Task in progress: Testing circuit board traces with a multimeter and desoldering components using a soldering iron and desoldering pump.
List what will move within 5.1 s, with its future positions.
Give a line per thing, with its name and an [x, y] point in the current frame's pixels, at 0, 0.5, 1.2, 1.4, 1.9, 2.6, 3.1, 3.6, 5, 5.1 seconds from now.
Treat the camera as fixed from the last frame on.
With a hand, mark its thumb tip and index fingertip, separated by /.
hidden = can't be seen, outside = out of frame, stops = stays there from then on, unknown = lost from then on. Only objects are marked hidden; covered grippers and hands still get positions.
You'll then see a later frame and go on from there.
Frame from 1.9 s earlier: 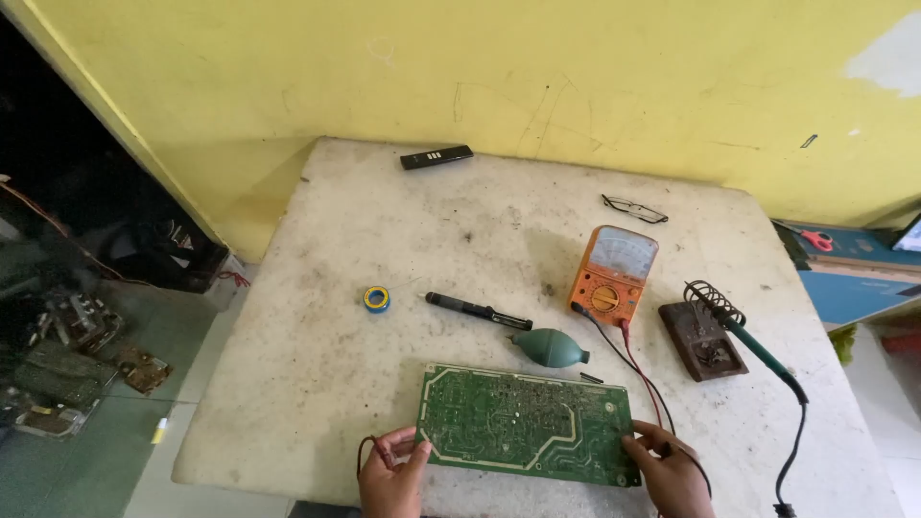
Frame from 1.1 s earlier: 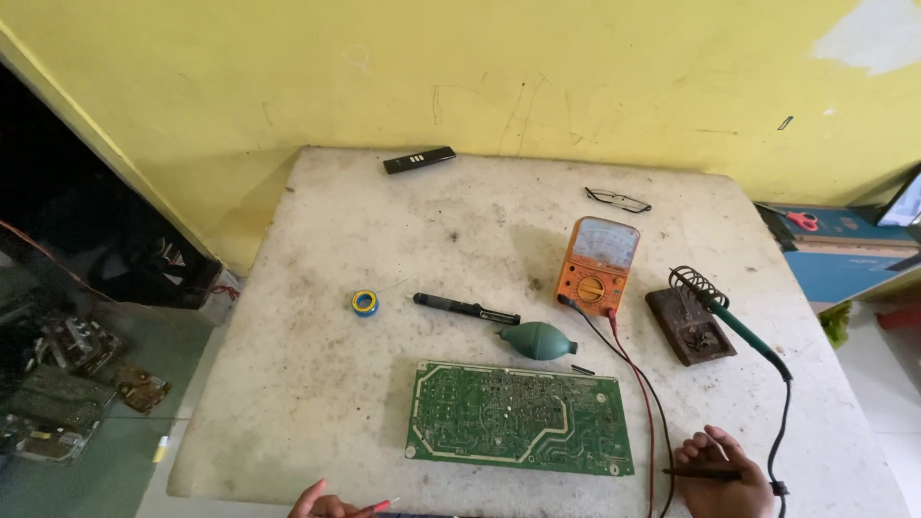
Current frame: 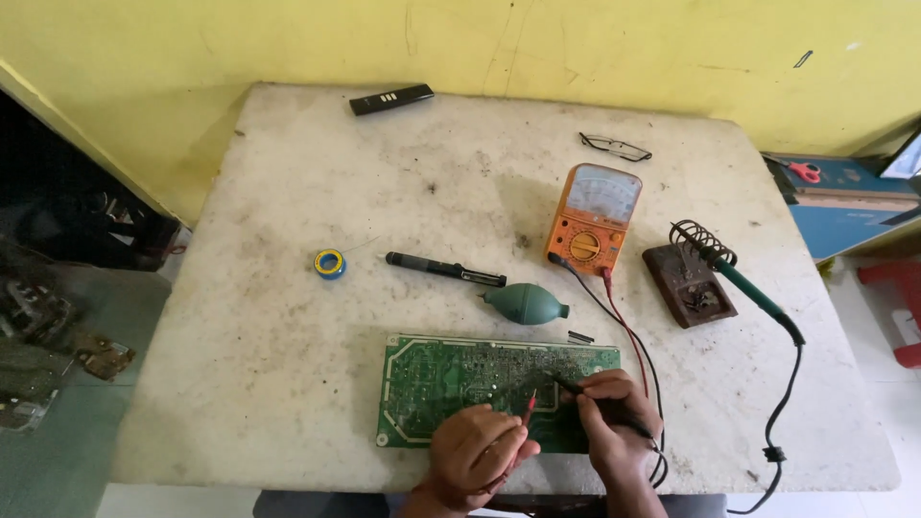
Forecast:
red multimeter probe: [521, 427] [512, 419] [493, 406] [494, 409] [494, 402] stops
left hand: [539, 446]/[525, 431] [525, 431]/[512, 414] [515, 405]/[505, 393] [516, 409]/[506, 396] [518, 401]/[508, 391] stops
right hand: [585, 392]/[592, 400] [586, 403]/[587, 406] [582, 404]/[591, 419] stops

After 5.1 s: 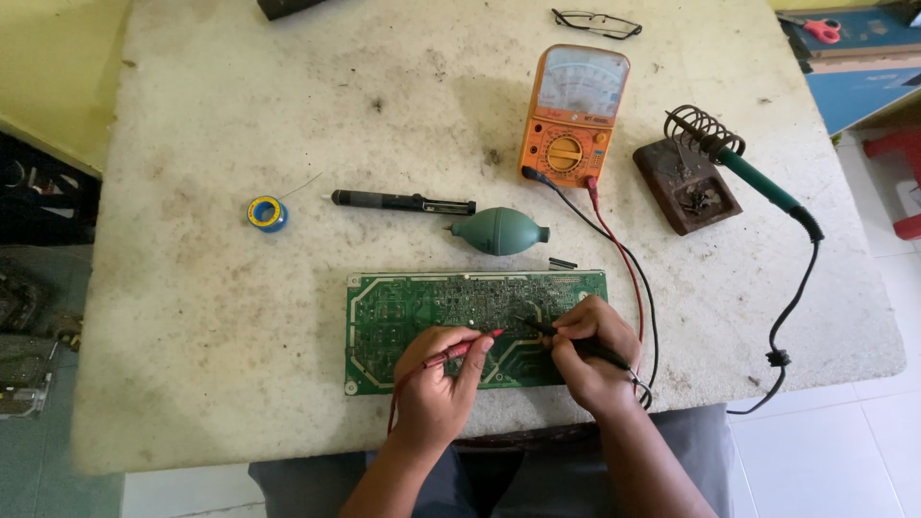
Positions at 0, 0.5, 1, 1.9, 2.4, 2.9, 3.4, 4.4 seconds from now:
red multimeter probe: [460, 350] [459, 350] [418, 341] [426, 333] stops
left hand: [487, 344]/[479, 338] [486, 344]/[478, 338] [443, 335]/[439, 325] [449, 327]/[442, 319] stops

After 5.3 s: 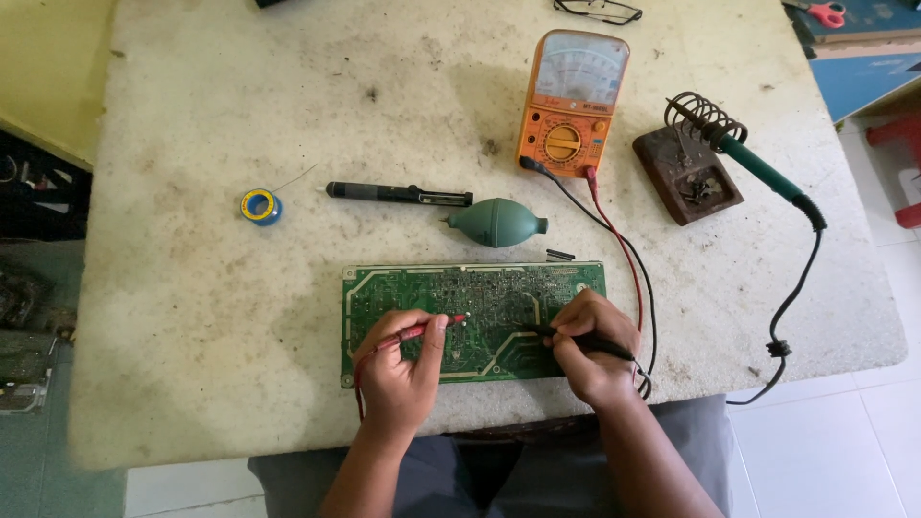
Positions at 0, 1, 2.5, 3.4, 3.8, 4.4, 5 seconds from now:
left hand: [438, 321]/[436, 323] [437, 321]/[434, 319] [426, 325]/[423, 330] [433, 323]/[431, 329] [433, 324]/[430, 328] [428, 317]/[418, 303] [433, 316]/[423, 301]

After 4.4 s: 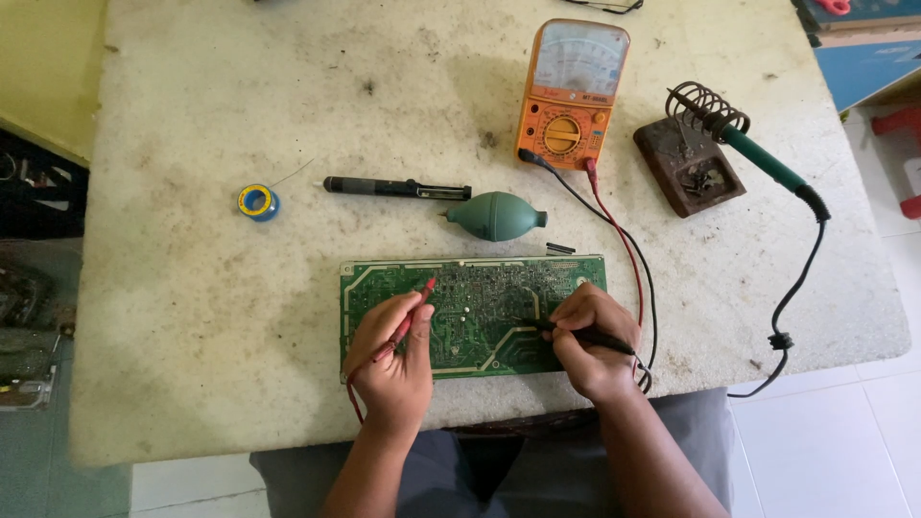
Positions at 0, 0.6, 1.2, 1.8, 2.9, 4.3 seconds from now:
black multimeter probe: [584, 334] [584, 335] [591, 314] [576, 307] stops
right hand: [565, 330]/[570, 338] [563, 329]/[571, 338] [582, 316]/[585, 316] [559, 298]/[566, 308] stops

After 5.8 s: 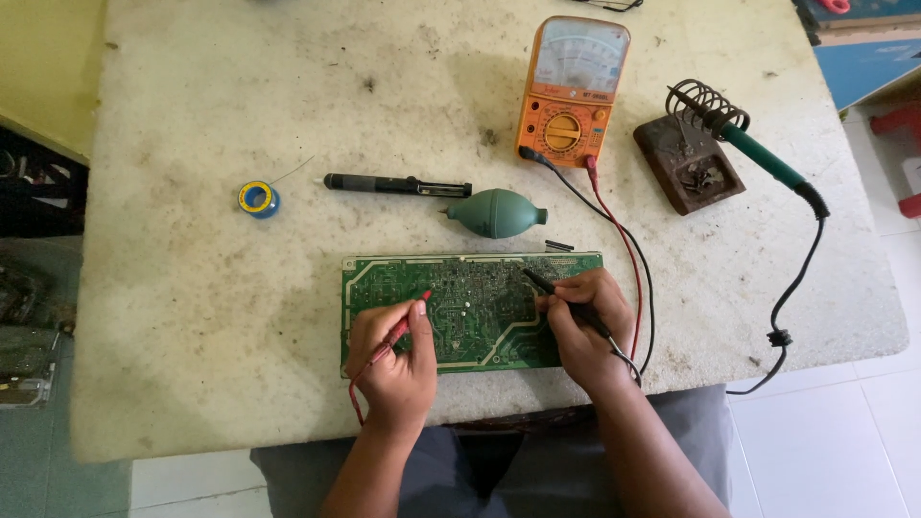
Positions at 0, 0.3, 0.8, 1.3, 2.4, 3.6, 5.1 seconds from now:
red multimeter probe: [400, 328] [399, 329] [401, 329] [401, 328] [401, 329] [423, 341] [432, 335]
left hand: [416, 309]/[414, 305] [416, 309]/[414, 306] [418, 309]/[415, 305] [419, 309]/[416, 306] [419, 309]/[417, 306] [444, 326]/[434, 316] [458, 316]/[450, 311]
right hand: [558, 295]/[565, 308] [561, 295]/[568, 309] [556, 294]/[563, 308] [556, 294]/[563, 308] [556, 294]/[562, 308] [537, 298]/[544, 301] [537, 295]/[543, 291]

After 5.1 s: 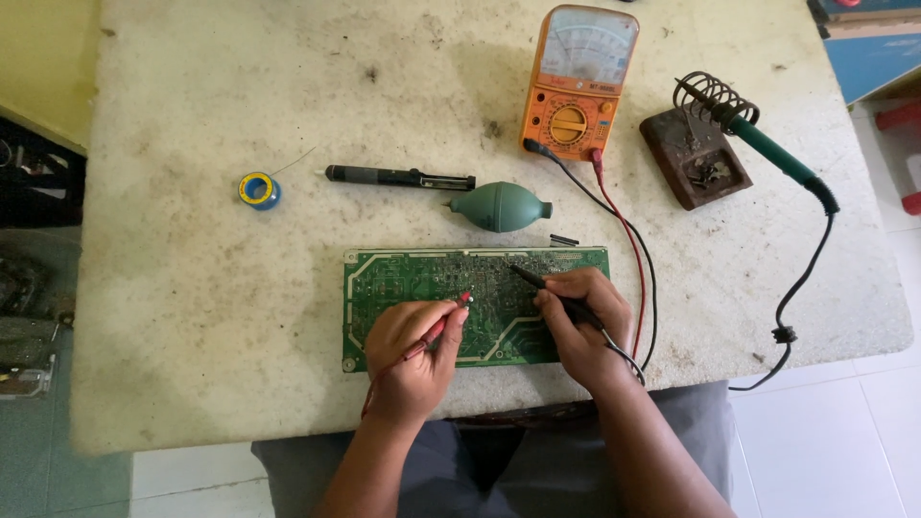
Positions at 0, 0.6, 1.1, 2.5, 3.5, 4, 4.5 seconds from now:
black multimeter probe: [560, 298] [554, 320] [538, 325] stops
left hand: [462, 310]/[455, 305] [459, 307]/[453, 302] [456, 307]/[453, 302] [448, 323]/[449, 328] [443, 321]/[444, 326] stops
right hand: [542, 290]/[548, 286] [532, 312]/[541, 310] [519, 320]/[529, 323] stops

